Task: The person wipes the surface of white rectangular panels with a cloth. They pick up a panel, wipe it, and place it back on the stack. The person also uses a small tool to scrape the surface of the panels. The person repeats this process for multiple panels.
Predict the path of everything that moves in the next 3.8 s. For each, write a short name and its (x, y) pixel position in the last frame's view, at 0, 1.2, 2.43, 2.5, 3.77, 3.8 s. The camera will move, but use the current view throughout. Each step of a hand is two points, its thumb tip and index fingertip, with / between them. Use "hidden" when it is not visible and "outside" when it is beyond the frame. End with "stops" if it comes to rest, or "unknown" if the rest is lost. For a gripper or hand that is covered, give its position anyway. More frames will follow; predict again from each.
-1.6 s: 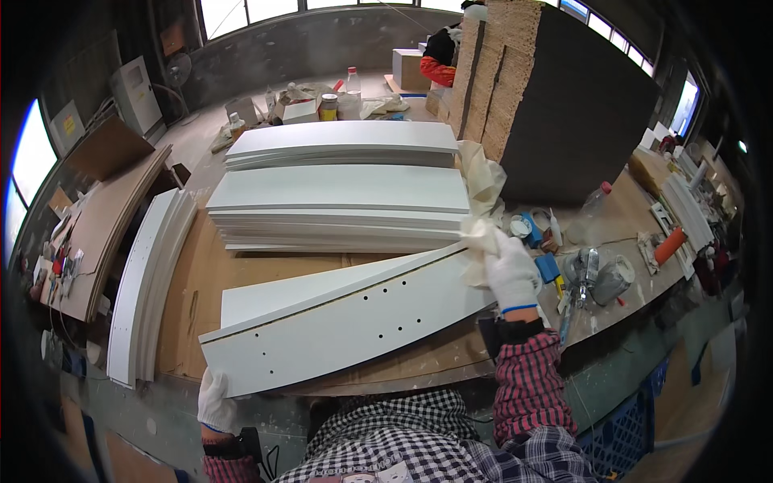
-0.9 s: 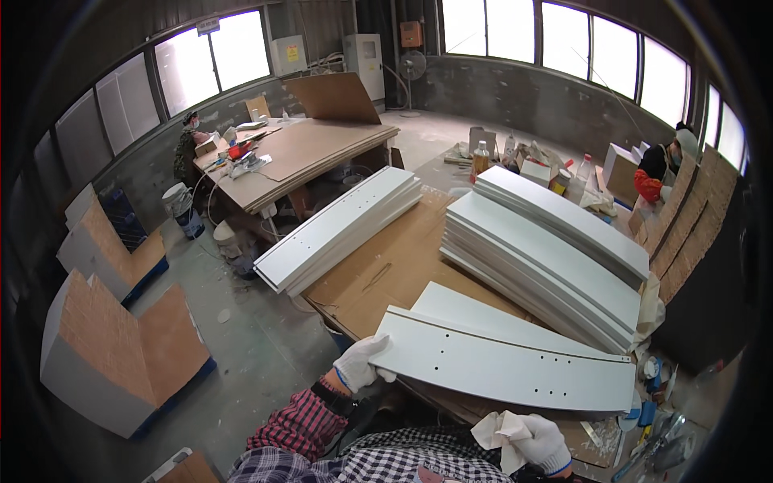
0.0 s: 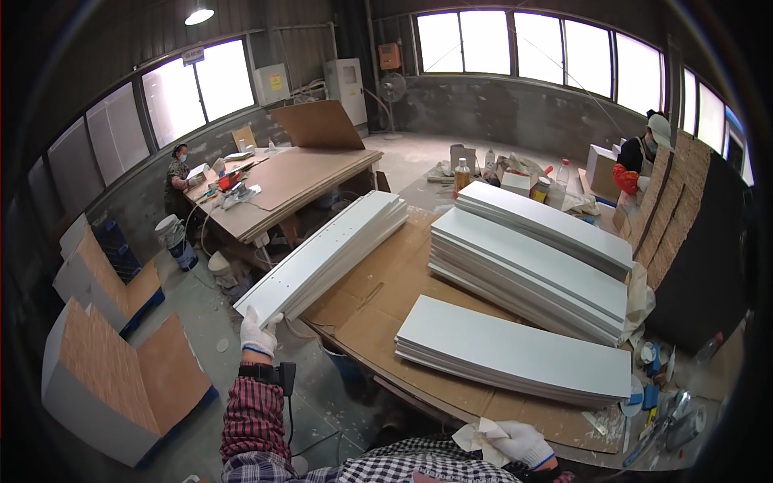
cream wiping cloth: (483, 440) (582, 423) hidden hidden (647, 384) (650, 384)
left hand: (246, 303)/(258, 299) (273, 308)/(274, 322) (316, 387)/(319, 398) (314, 388)/(318, 402) (357, 351)/(357, 344) (366, 345)/(365, 337)
right hand: (486, 438)/(488, 433) (588, 422)/(588, 415) (607, 417)/(621, 401) (604, 418)/(616, 399) (643, 395)/(643, 388) (649, 391)/(650, 383)

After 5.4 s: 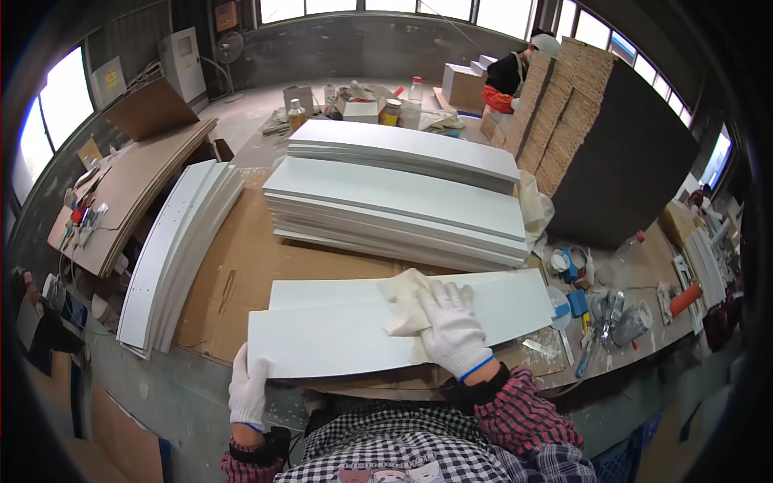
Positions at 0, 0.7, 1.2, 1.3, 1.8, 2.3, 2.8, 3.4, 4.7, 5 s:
white panel with drilled holes: (386, 334) (385, 342) (389, 338) (383, 334) (365, 337) (385, 338) (377, 352) (343, 354) (361, 351) (364, 354)
cream wiping cloth: (411, 302) (530, 287) (267, 349) (251, 375) (475, 307) (433, 331) (531, 302) (487, 283) (270, 431) (249, 416)
left hand: (259, 354)/(255, 341) (245, 366)/(259, 363) (233, 364)/(257, 356) (220, 366)/(254, 355) (234, 371)/(255, 362) (263, 372)/(233, 344) (234, 403)/(217, 379) (205, 393)/(213, 384) (195, 395)/(233, 372) (230, 398)/(248, 383)
right hand: (422, 326)/(421, 290) (533, 296)/(541, 268) (298, 364)/(280, 335) (279, 385)/(254, 365) (488, 325)/(485, 294) (447, 354)/(445, 321) (543, 314)/(543, 297) (503, 289)/(503, 262) (279, 425)/(259, 421) (276, 424)/(246, 409)

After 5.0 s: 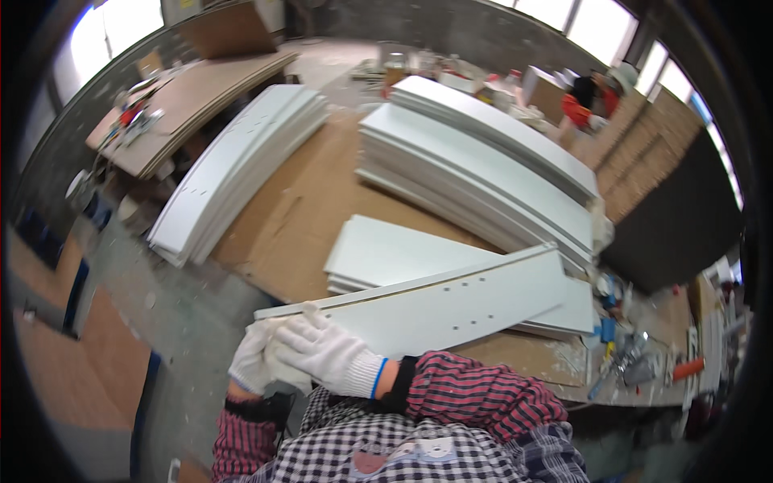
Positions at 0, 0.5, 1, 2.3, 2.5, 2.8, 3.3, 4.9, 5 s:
white panel with drilled holes: (417, 316) (439, 306) (438, 294) (426, 294) (420, 293) (419, 294) (427, 295) stops
cream wiping cloth: (284, 350) (322, 327) (361, 323) stops
small blue scraper: (599, 333) (599, 333) (599, 333) (586, 335) (598, 327) (584, 327) (610, 317) (590, 254) (605, 262)
left hand: (268, 327)/(290, 315) (261, 323)/(275, 312) (260, 308)/(279, 297) (242, 290)/(264, 282) (240, 291)/(264, 281) (238, 293)/(259, 281) (244, 294)/(264, 281) (254, 293)/(272, 283) (251, 293)/(269, 283)
right hand: (311, 365)/(284, 342) (368, 332)/(358, 303) (464, 321)/(467, 306) (588, 334)/(600, 330) (596, 329)/(605, 322) (585, 331)/(591, 322) (611, 317)/(614, 313) (589, 257)/(596, 249) (603, 265)/(610, 257)

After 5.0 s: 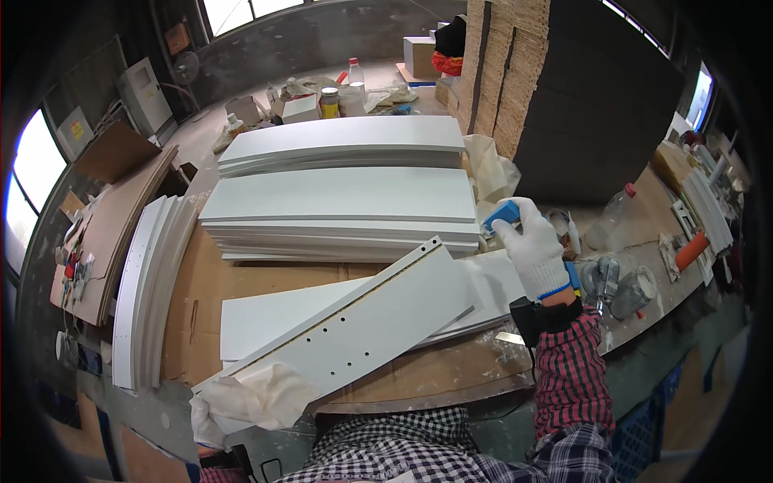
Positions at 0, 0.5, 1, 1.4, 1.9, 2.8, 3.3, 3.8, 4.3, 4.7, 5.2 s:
white panel with drilled holes: (350, 333) (348, 334) (347, 334) (350, 331) (342, 348) (242, 331) (121, 319) (139, 299) (142, 292) (136, 286) (137, 280)
cream wiping cloth: (260, 397) (260, 397) (260, 397) (249, 394) (340, 271) (343, 414) (343, 411) (349, 410) (345, 409) (338, 416) (339, 416)
small blue scraper: (500, 216) (547, 242) (544, 264) (540, 281) stops
left hand: (196, 398)/(210, 382) (196, 398)/(209, 382) (197, 399)/(211, 382) (198, 398)/(210, 385) (204, 398)/(216, 388) (161, 431)/(173, 411) (114, 408)/(121, 391) (122, 376)/(127, 365) (125, 361)/(117, 373) (128, 355)/(117, 360) (128, 335)/(116, 339)
right hand: (497, 222)/(504, 207) (546, 244)/(562, 219) (493, 269)/(507, 230) (262, 422)/(253, 408) (370, 312)/(369, 305) (374, 421)/(372, 414) (366, 426)/(370, 416) (370, 423)/(371, 415) (369, 421)/(370, 416) (361, 422)/(364, 417) (360, 419)/(363, 418)

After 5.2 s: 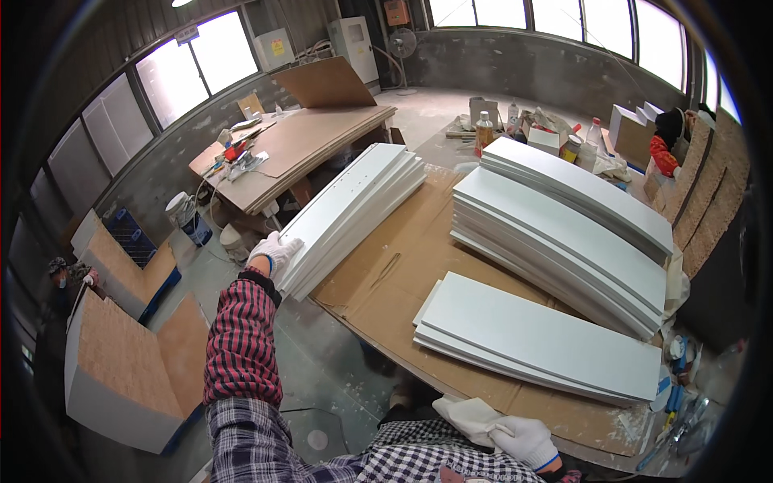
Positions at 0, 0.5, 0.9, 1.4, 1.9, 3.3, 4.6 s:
small stack of white panels: (540, 336) (540, 336) (539, 343) (503, 353) (507, 342) (483, 361) (491, 353)
cream wiping cloth: (471, 419) (529, 402) (640, 360) (606, 365) (605, 362) (601, 371) (548, 362)
left hand: (297, 242)/(274, 237) (395, 287)/(391, 276) (423, 300)/(416, 292) (371, 311)/(375, 306) (383, 303)/(387, 298) (351, 316)/(350, 310) (551, 402)/(565, 360)
right hand: (491, 430)/(488, 431) (551, 413)/(548, 410) (652, 375)/(654, 370) (626, 373)/(635, 360) (623, 370)/(635, 356) (625, 382)/(634, 363) (597, 361)/(597, 339)

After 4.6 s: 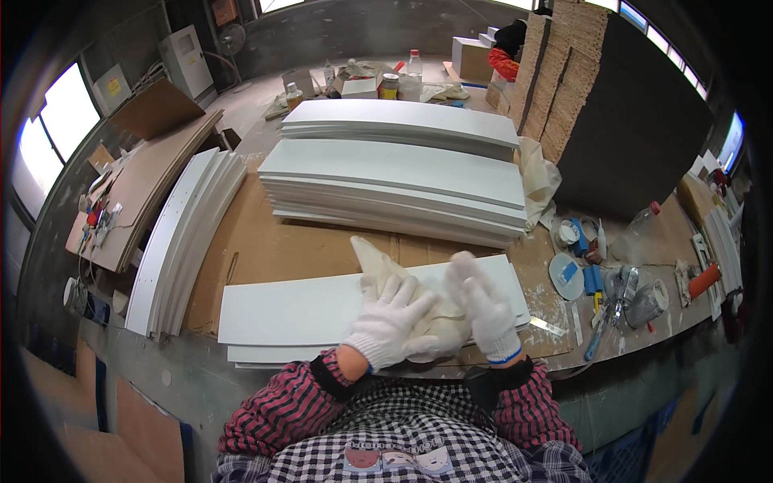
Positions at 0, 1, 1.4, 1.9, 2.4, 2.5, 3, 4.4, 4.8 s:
cream wiping cloth: (411, 302) (214, 344) (235, 289) (203, 316) (332, 262) (356, 291) stops
thin metal blade: (546, 326) (546, 326) (546, 326) (546, 326) (546, 326) (544, 326) (533, 323) (511, 289) (513, 288)
left hand: (435, 339)/(430, 293) (195, 338)/(189, 322) (280, 309)/(271, 286) (198, 317)/(188, 288) (322, 303)/(317, 254) (345, 310)/(354, 269) (368, 320)/(357, 290) stops
right hand: (463, 283)/(458, 260) (478, 280)/(477, 256) (477, 284)/(473, 266) (448, 305)/(446, 288) (508, 306)/(512, 295) (519, 299)/(522, 293) (542, 326)/(547, 319) (514, 307)/(516, 293) (517, 303)/(518, 289)

